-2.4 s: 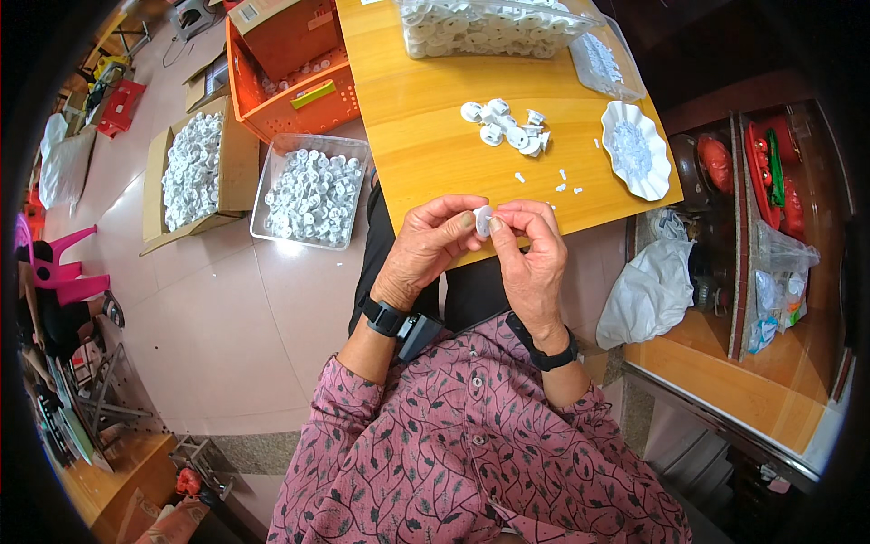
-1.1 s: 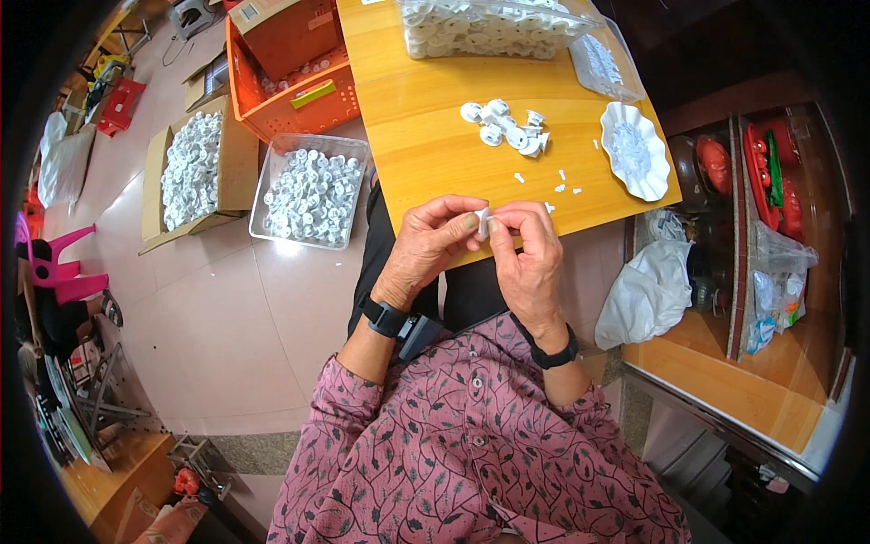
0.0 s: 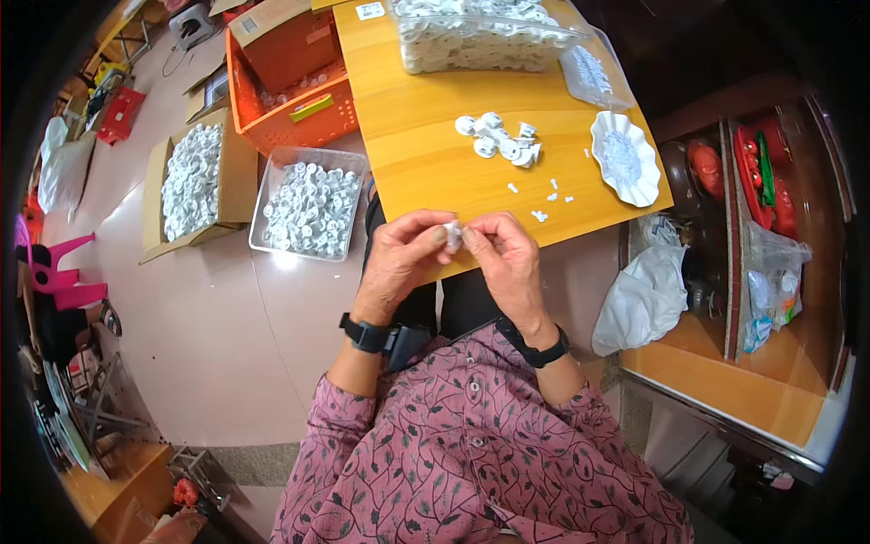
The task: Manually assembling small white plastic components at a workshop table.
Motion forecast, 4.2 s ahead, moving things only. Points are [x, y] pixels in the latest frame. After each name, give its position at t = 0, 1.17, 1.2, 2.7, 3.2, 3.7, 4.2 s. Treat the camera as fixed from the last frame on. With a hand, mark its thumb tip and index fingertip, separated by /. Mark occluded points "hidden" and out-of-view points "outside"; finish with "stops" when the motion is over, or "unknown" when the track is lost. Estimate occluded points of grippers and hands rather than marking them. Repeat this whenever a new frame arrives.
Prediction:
round white plastic cap: [453, 234] hidden hidden [482, 208] [487, 213] [491, 220] [493, 220]
tiny white plastic pin: [513, 188] hidden hidden [518, 237] [512, 226] [511, 224] hidden
left hand: [438, 229]/[448, 217] [455, 207]/[453, 201] [460, 206]/[456, 200] [467, 207]/[479, 188] [470, 215]/[482, 196] [477, 222]/[489, 201] [478, 221]/[488, 204]
right hand: [470, 230]/[474, 232] [482, 258]/[493, 230] [478, 262]/[490, 232] [514, 242]/[514, 233] [512, 230]/[513, 220] [515, 227]/[513, 222] [509, 221]/[507, 219]

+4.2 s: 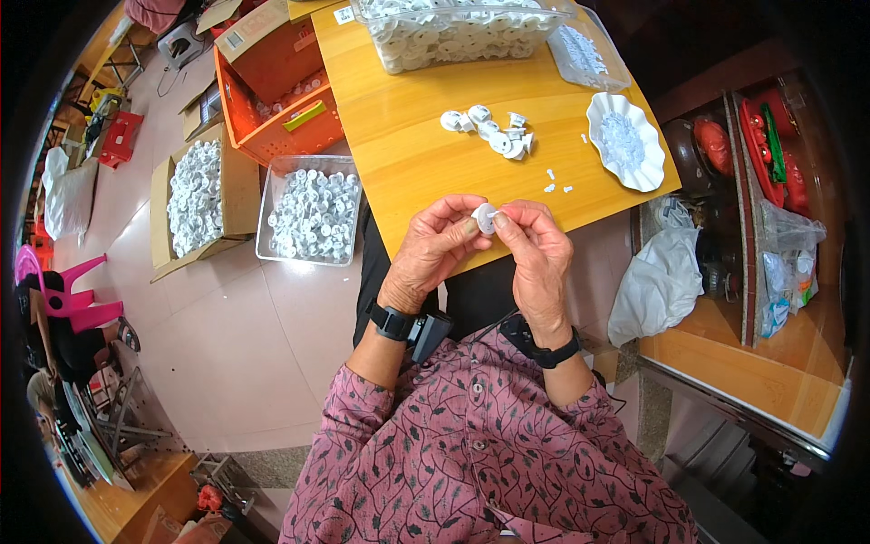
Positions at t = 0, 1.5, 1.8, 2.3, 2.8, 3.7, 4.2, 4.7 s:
round white plastic cap: [499, 141] [499, 141] [499, 141] [499, 141] [499, 141] [486, 142] [475, 158] [491, 161]
left hand: [470, 220]/[481, 201] [481, 229]/[489, 211] [475, 223]/[485, 202] [477, 222]/[484, 205] [477, 222]/[486, 206] [288, 223]/[285, 219] [424, 191]/[417, 181] [453, 191]/[458, 156]
right hand: [501, 218]/[500, 216] [502, 224]/[506, 221] [500, 223]/[501, 219] [499, 219]/[503, 216] [500, 217]/[500, 216] [508, 177]/[499, 152] [492, 198]/[485, 174] [482, 215]/[480, 203]

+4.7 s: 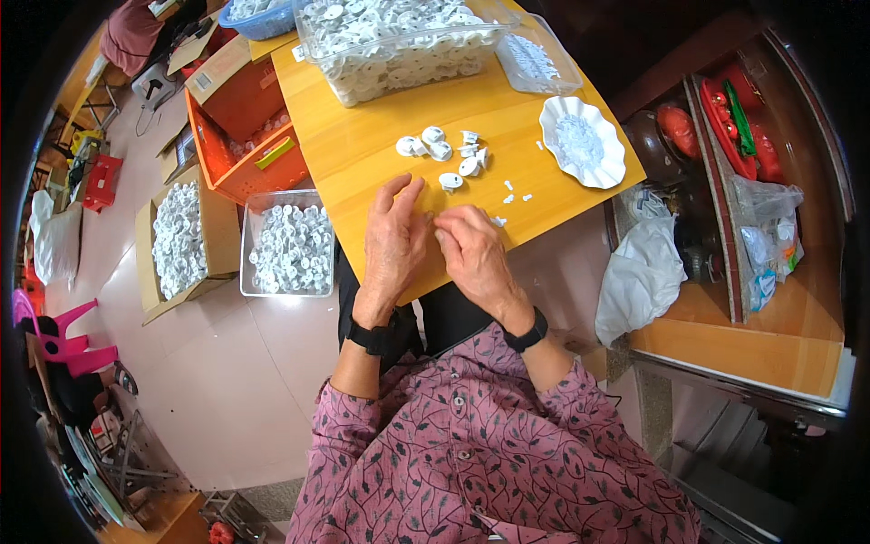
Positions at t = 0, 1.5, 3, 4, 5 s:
round white plastic cap: [450, 181] [426, 230] [439, 231] [446, 239] [447, 238]
tiny white plastic pin: [527, 197] [527, 197] [507, 245] [453, 240] hidden
left hand: [416, 214]/[417, 180] [430, 233]/[422, 220] [439, 244]/[437, 213] [448, 253]/[450, 225] [442, 246]/[448, 222]
right hand: [446, 234]/[443, 222] [519, 231]/[518, 215] [517, 248]/[517, 243] [465, 240]/[462, 235] [460, 242]/[459, 238]

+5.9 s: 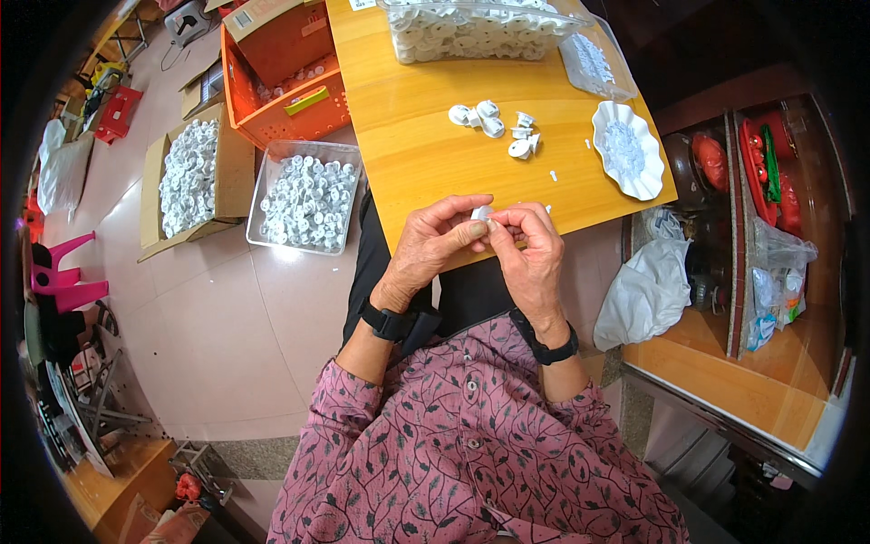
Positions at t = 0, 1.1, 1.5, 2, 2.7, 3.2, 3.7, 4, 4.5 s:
round white plastic cap: [481, 215] [480, 215] [477, 218] [477, 216] [395, 188] hidden hidden hidden hidden
left hand: [481, 227]/[489, 203] [483, 229]/[486, 206] [482, 233]/[485, 208] [480, 231]/[484, 206] [394, 199]/[395, 176] [288, 196]/[286, 195] [464, 189]/[459, 176] [505, 170]/[498, 154] [526, 153]/[519, 147]
right hand: [494, 222]/[498, 219] [495, 219]/[504, 217] [491, 221]/[499, 220] [493, 218]/[493, 219] [546, 190]/[545, 176] [572, 172]/[578, 141] [548, 212]/[532, 185] [559, 215]/[548, 191] [570, 219]/[568, 205]

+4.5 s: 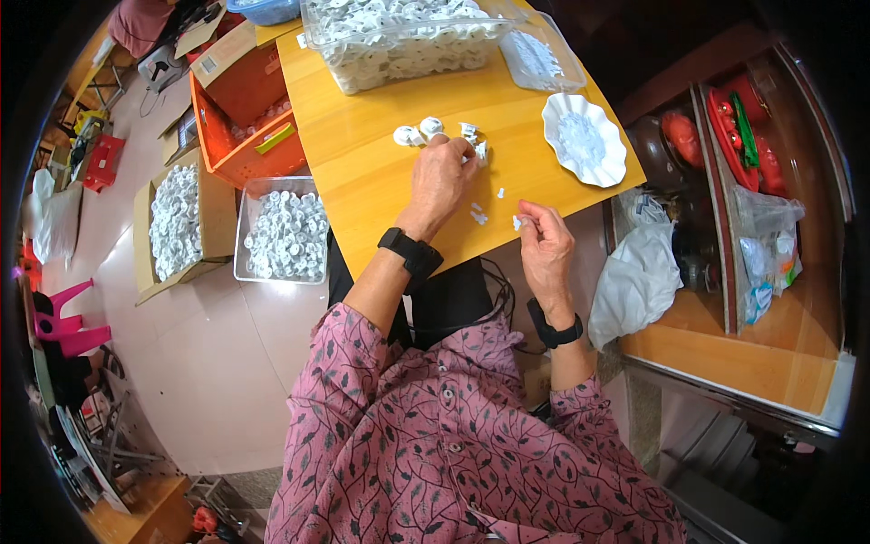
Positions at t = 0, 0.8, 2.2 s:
round white plastic cap: [466, 165] [469, 175] [444, 218]
tiny white plastic pin: [500, 193] [500, 200] [475, 234]
left hand: [475, 161]/[468, 157] [478, 186]/[469, 156] [428, 220]/[444, 207]
right hand: [529, 219]/[525, 205] [505, 228]/[502, 206] [490, 235]/[485, 232]

